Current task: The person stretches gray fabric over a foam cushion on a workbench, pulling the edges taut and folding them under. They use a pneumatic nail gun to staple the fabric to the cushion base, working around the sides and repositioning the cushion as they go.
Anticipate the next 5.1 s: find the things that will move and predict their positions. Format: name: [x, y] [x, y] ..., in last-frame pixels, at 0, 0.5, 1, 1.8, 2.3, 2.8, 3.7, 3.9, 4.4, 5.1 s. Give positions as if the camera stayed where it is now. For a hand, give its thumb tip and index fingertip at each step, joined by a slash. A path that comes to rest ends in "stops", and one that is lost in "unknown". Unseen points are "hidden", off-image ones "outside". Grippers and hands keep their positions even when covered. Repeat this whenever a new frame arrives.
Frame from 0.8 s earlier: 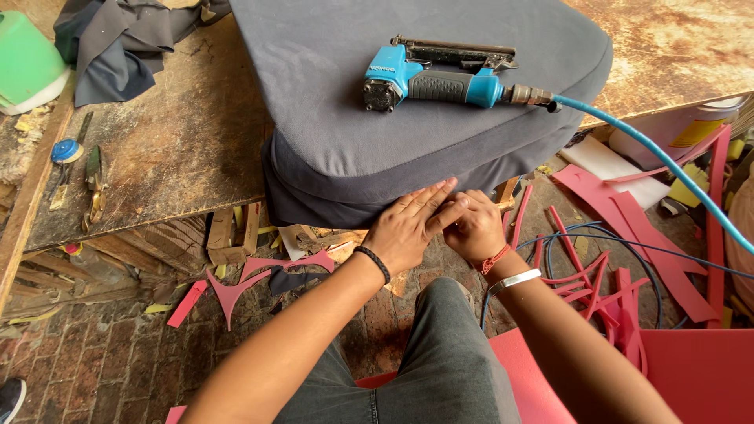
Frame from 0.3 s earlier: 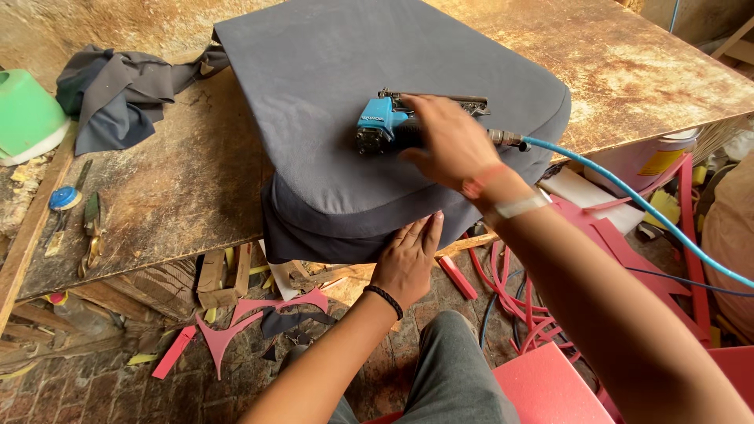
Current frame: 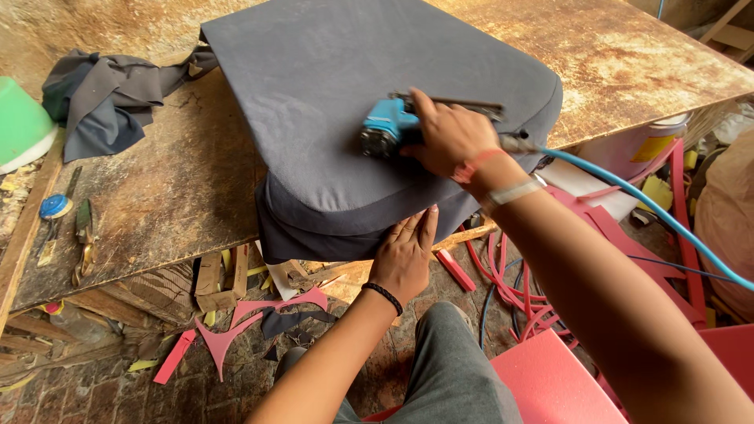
blue pneumatic nail gun: [412, 125] [477, 233] [463, 236] [428, 252] [422, 254] [401, 263] [444, 270] [469, 267] [496, 264] [506, 265]
left hand: [421, 249]/[429, 206] [417, 252]/[423, 206] [413, 258]/[419, 212] [385, 274]/[386, 238] [375, 260]/[378, 241] [361, 280]/[369, 241] [391, 268]/[399, 238] [412, 261]/[422, 220] [442, 245]/[439, 199] [436, 233]/[448, 191]
right hand: [403, 155]/[421, 86] [457, 253]/[462, 250] [448, 254]/[454, 241] [413, 276]/[417, 263] [405, 275]/[415, 265] [391, 286]/[405, 278] [423, 287]/[437, 279] [441, 285]/[455, 275] [461, 282]/[473, 274] [470, 282]/[482, 278]

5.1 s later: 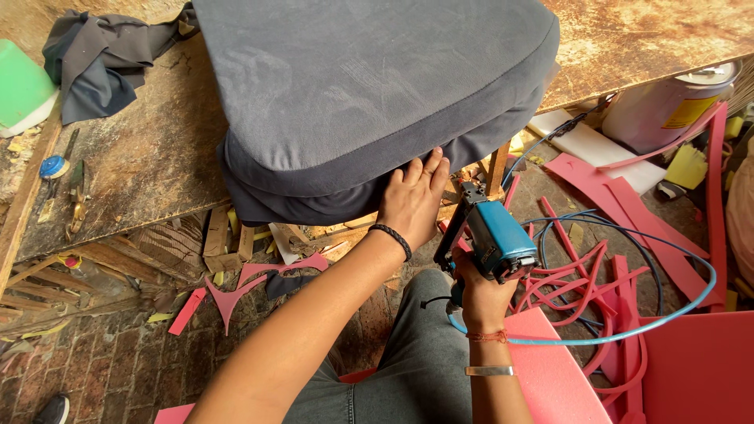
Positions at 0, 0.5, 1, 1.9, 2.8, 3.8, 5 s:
blue pneumatic nail gun: [492, 236] [429, 112] [376, 53] [291, 66] stops
gray fabric-covered cushion: [371, 88] [371, 88] [366, 77] [337, 112] [337, 112] [337, 112] [339, 91]
left hand: [427, 201]/[441, 155] [396, 232]/[406, 202] [387, 206]/[390, 185] [323, 245]/[324, 232] [332, 219]/[334, 215] [321, 218]/[335, 202] [187, 208]/[224, 190]
right hand: [458, 253]/[471, 249] [436, 165]/[431, 101] [389, 75]/[382, 35] [379, 192]/[391, 206] [379, 194]/[385, 203] [365, 196]/[371, 204] [366, 207]/[363, 191]

